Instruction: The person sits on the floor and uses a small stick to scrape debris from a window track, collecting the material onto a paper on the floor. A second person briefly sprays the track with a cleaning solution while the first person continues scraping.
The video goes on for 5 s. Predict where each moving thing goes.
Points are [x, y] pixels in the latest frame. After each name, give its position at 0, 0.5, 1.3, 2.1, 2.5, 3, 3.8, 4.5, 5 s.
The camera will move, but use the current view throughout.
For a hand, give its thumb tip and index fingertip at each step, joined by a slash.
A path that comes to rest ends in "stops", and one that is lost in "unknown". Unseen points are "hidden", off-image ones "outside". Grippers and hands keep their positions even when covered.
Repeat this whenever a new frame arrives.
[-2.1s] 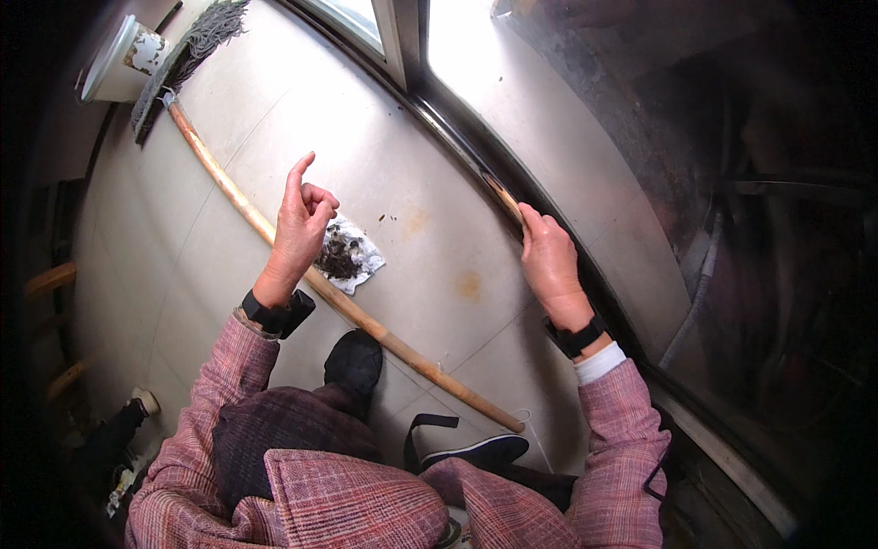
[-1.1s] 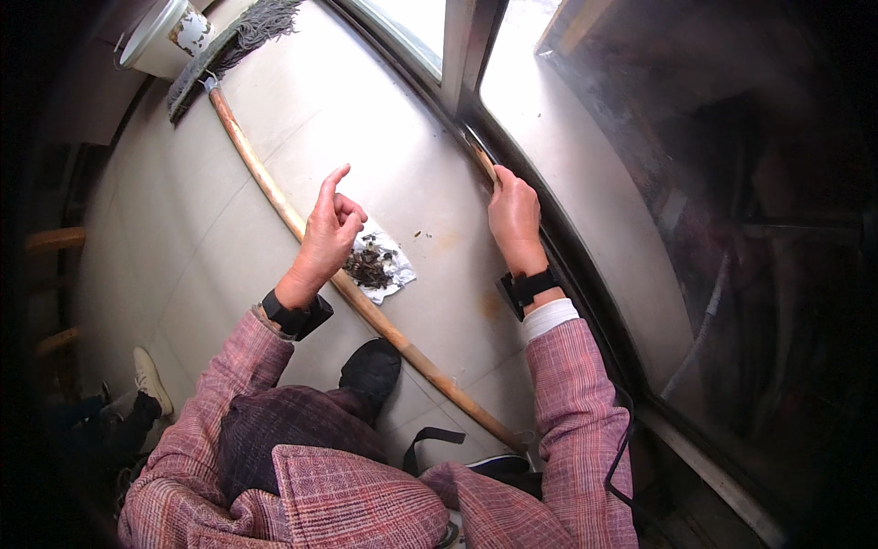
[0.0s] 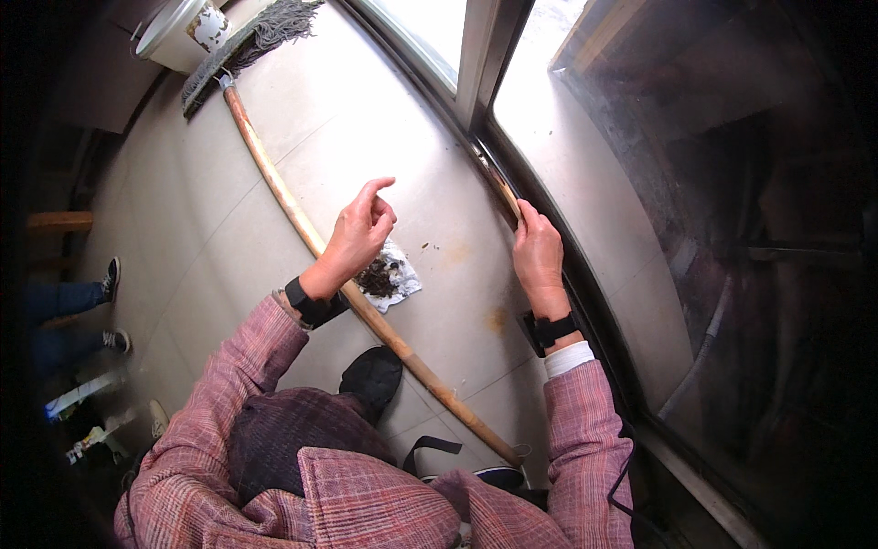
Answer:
small wooden stick: [509, 196] [506, 187] [501, 183] [417, 267] [417, 269] [422, 280] [603, 375] [604, 386] [599, 349]
left hand: [388, 213]/[394, 180] [454, 162]/[470, 145] [462, 157]/[473, 150] [347, 260]/[358, 252] [357, 255]/[367, 248] [373, 255]/[384, 249] [481, 387]/[498, 383] [480, 463]/[496, 459] [483, 465]/[498, 460]
right hand: [523, 217]/[521, 200] [521, 201]/[517, 189] [516, 205]/[515, 189] [449, 292]/[433, 274] [442, 291]/[432, 276] [453, 306]/[449, 292] [608, 410]/[614, 386] [603, 416]/[610, 392] [604, 384]/[608, 358]

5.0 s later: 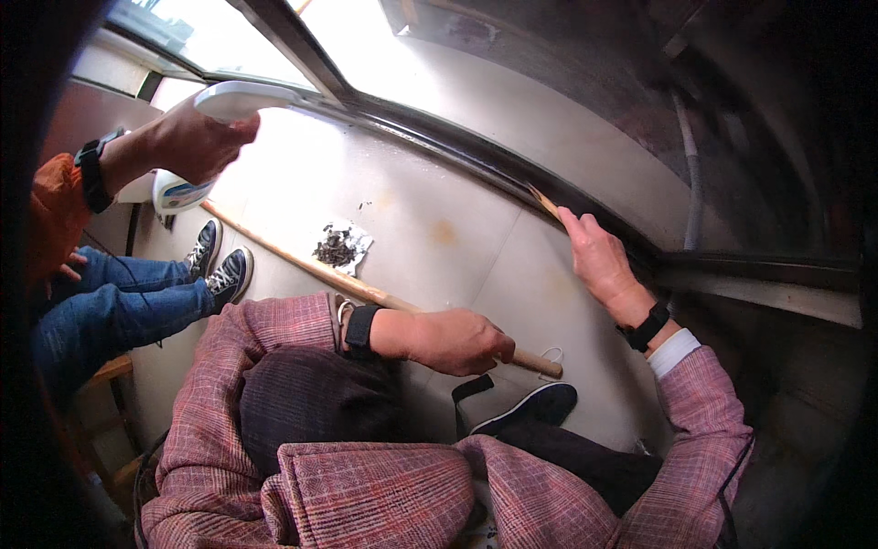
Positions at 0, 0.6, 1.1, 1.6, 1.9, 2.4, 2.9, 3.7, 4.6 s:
small wooden stick: [550, 207] [617, 255] [637, 282] [653, 295] [653, 281] [617, 248] [601, 237] [644, 258] [660, 294]
left hand: [488, 368]/[505, 358] [485, 366]/[503, 357] [480, 369]/[497, 361] [474, 367]/[491, 357] [467, 367]/[483, 357] [473, 363]/[486, 355] [467, 354]/[485, 348] [472, 349]/[488, 341] [473, 349]/[487, 340]
right hand: [580, 239]/[565, 211] [633, 285]/[628, 262] [646, 302]/[643, 285] [656, 315]/[655, 302] [657, 303]/[654, 292] [629, 266]/[624, 259] [612, 259]/[605, 236] [657, 266]/[652, 251] [672, 307]/[669, 296]

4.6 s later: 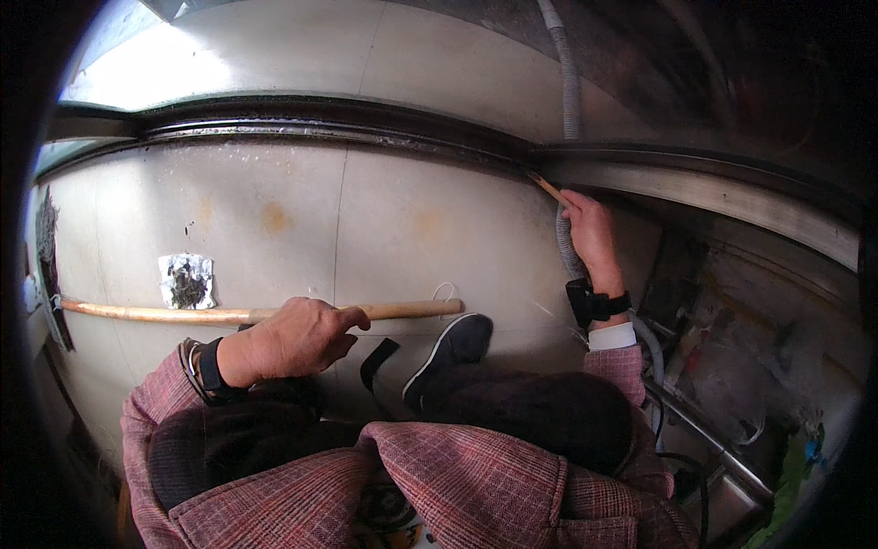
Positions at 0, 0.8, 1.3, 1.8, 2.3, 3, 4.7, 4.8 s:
small wooden stick: [551, 191] [551, 188] [529, 168] [456, 151] [445, 157] [472, 157] [448, 154] [532, 181]
left hand: [349, 343]/[360, 323] [344, 341]/[356, 322] [347, 340]/[357, 320] [339, 341]/[351, 318] [336, 338]/[348, 317] [330, 336]/[341, 315] [328, 343]/[337, 323] [335, 343]/[346, 324]
right hand: [570, 204]/[563, 190] [562, 203]/[556, 186] [558, 171]/[546, 161] [493, 158]/[476, 144] [480, 172]/[467, 157] [500, 168]/[488, 152] [477, 173]/[465, 154] [544, 200]/[539, 179]

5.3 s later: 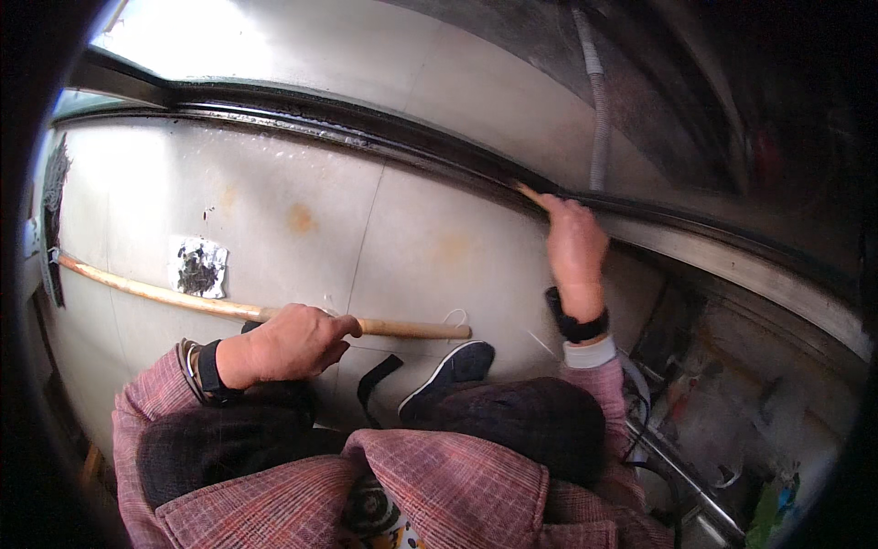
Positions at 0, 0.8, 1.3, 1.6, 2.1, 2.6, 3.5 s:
small wooden stick: [534, 196] [543, 195] [522, 189] [396, 136] [409, 138] [449, 152] [370, 124]
right hand: [554, 213]/[546, 196] [561, 202]/[562, 200] [541, 200]/[532, 187] [432, 151]/[425, 139] [444, 153]/[435, 143] [479, 164]/[465, 147] [397, 136]/[385, 121]

